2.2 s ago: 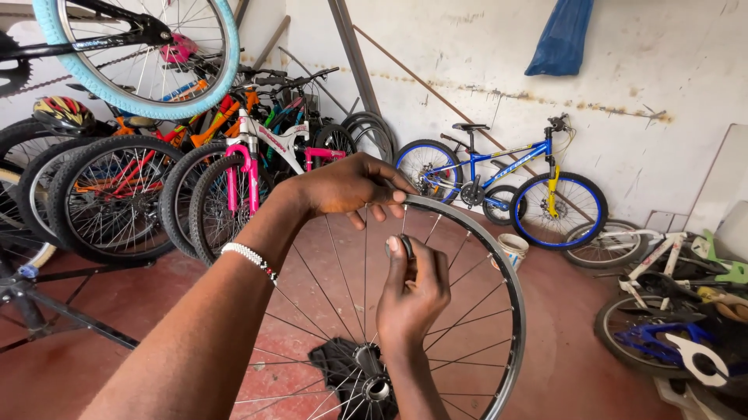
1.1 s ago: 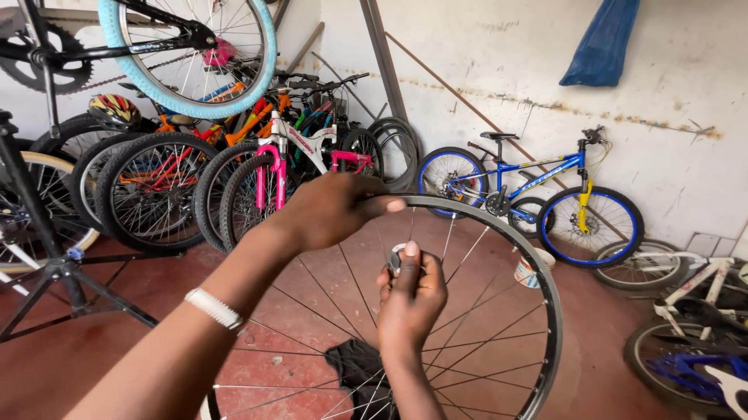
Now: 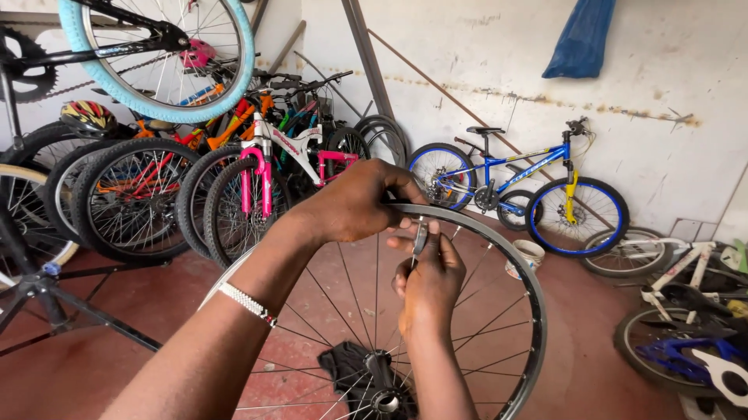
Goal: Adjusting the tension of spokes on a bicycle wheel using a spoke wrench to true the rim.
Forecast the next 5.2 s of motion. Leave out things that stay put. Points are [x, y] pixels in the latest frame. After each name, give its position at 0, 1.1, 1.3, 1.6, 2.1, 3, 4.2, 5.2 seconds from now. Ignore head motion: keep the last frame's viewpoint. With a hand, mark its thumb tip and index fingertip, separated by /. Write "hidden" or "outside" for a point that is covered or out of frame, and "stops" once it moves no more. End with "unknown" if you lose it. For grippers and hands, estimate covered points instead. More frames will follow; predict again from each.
round metal spoke wrench: [420, 239] [401, 224] [400, 225] [399, 226] [393, 226] stops
left hand: [411, 226]/[423, 208] [393, 210]/[403, 201] [392, 208]/[403, 202] [389, 207]/[401, 201] [384, 206]/[395, 200] stops
right hand: [437, 222]/[406, 225] [419, 224]/[400, 225] [387, 221]/[384, 230] [376, 220]/[382, 239] [381, 232]/[404, 231] [383, 230]/[413, 234] [378, 230]/[374, 241] [378, 231]/[370, 237]

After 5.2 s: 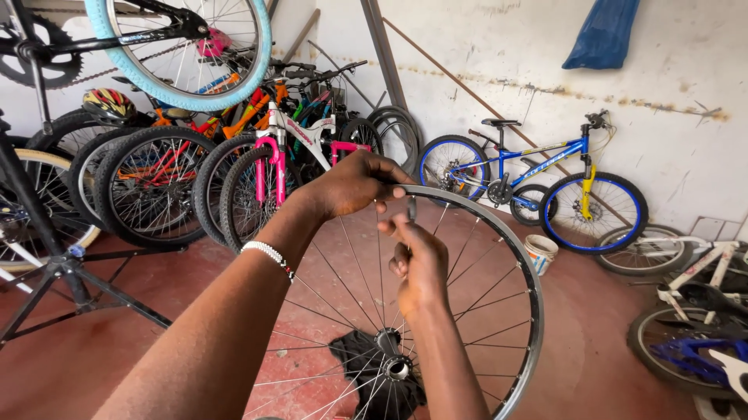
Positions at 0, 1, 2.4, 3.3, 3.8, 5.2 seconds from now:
spoked bicycle wheel without tire: [392, 349] [392, 349] [384, 352] [388, 350] [408, 348] [396, 346]
round metal spoke wrench: [411, 210] [409, 211] [369, 221] [385, 211] [460, 216] [449, 221]
left hand: [402, 195]/[414, 188] [395, 193]/[404, 186] [358, 214]/[369, 191] [369, 198]/[383, 183] [459, 203]/[470, 196] [446, 186]/[455, 190]
right hand: [401, 218]/[392, 223] [407, 212]/[397, 221] [381, 219]/[376, 226] [398, 215]/[373, 223] [478, 221]/[445, 218] [438, 220]/[440, 219]

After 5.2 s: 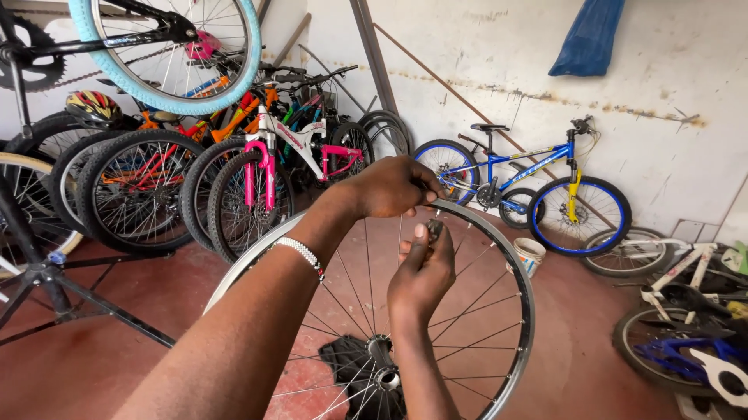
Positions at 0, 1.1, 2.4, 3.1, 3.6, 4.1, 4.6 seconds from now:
round metal spoke wrench: [434, 230] [429, 225] [429, 237] [407, 226] [404, 224] [402, 224] [397, 220]
left hand: [431, 195]/[439, 198] [431, 198]/[441, 199] [430, 194]/[438, 198] [428, 186]/[435, 190] [428, 186]/[437, 189] [421, 184]/[430, 189] [419, 183]/[426, 187]
right hand: [423, 229]/[425, 228] [445, 222]/[424, 225] [431, 244]/[429, 231] [417, 231]/[413, 228] [424, 225]/[402, 219] [412, 224]/[401, 223] [408, 221]/[395, 224]

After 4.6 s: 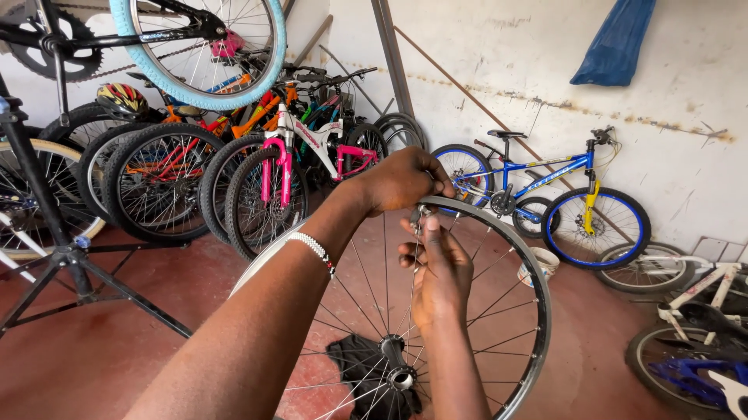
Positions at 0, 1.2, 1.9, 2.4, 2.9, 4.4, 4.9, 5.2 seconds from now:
round metal spoke wrench: [421, 218] [416, 218] [417, 217] [418, 216] [415, 217] [415, 227] [433, 248] [443, 247]
left hand: [443, 183]/[449, 187] [419, 186]/[414, 193] [415, 189]/[413, 191] [415, 189]/[415, 199] [412, 188]/[409, 197] [412, 187]/[420, 194] [409, 195]/[410, 182] [381, 214]/[401, 186]
right hand: [432, 220]/[418, 222] [408, 222]/[429, 223] [416, 227]/[413, 231] [404, 219]/[391, 230] [416, 227]/[412, 233] [405, 233]/[412, 241] [431, 244]/[428, 252] [446, 245]/[439, 257]

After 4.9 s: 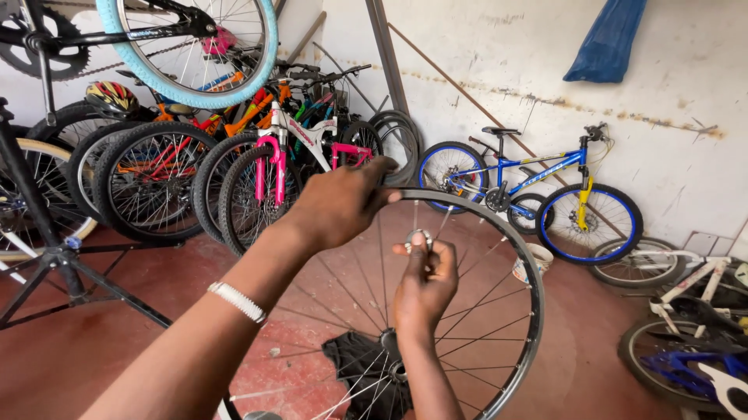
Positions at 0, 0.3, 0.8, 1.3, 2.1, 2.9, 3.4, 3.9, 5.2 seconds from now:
round metal spoke wrench: [418, 241] [428, 240] [460, 224] [436, 223] [433, 217] [427, 216] [429, 216] [428, 217] [395, 217]
left hand: [393, 189]/[395, 175] [364, 208]/[385, 179] [438, 200]/[466, 189] [417, 191]/[437, 178] [414, 191]/[435, 187] [414, 191]/[430, 186] [415, 194]/[431, 187] [413, 195]/[429, 188] [406, 178]/[411, 183]
right hand: [417, 238]/[414, 245] [431, 238]/[424, 250] [457, 230]/[456, 231] [432, 227]/[433, 222] [447, 217]/[438, 211] [446, 213]/[418, 216] [414, 214]/[427, 204] [449, 219]/[418, 216] [410, 211]/[389, 214]

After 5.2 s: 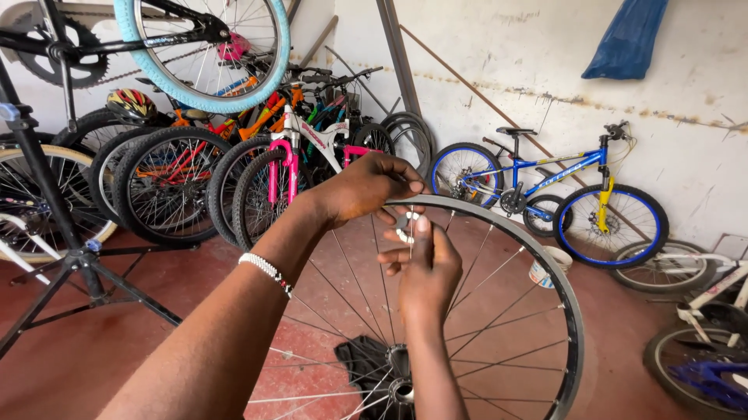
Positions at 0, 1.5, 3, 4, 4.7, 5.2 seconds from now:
round metal spoke wrench: [409, 228] [422, 220] [418, 218] [471, 224] [471, 234] [504, 259]
left hand: [421, 187]/[426, 191] [434, 191]/[436, 191] [426, 186]/[423, 185] [456, 198]/[464, 200] [458, 192]/[466, 197] [468, 188]/[474, 203]
right hand: [425, 222]/[403, 224] [409, 214]/[397, 239] [429, 204]/[408, 225] [473, 233]/[461, 228] [480, 238]/[468, 237] [505, 268]/[499, 270]

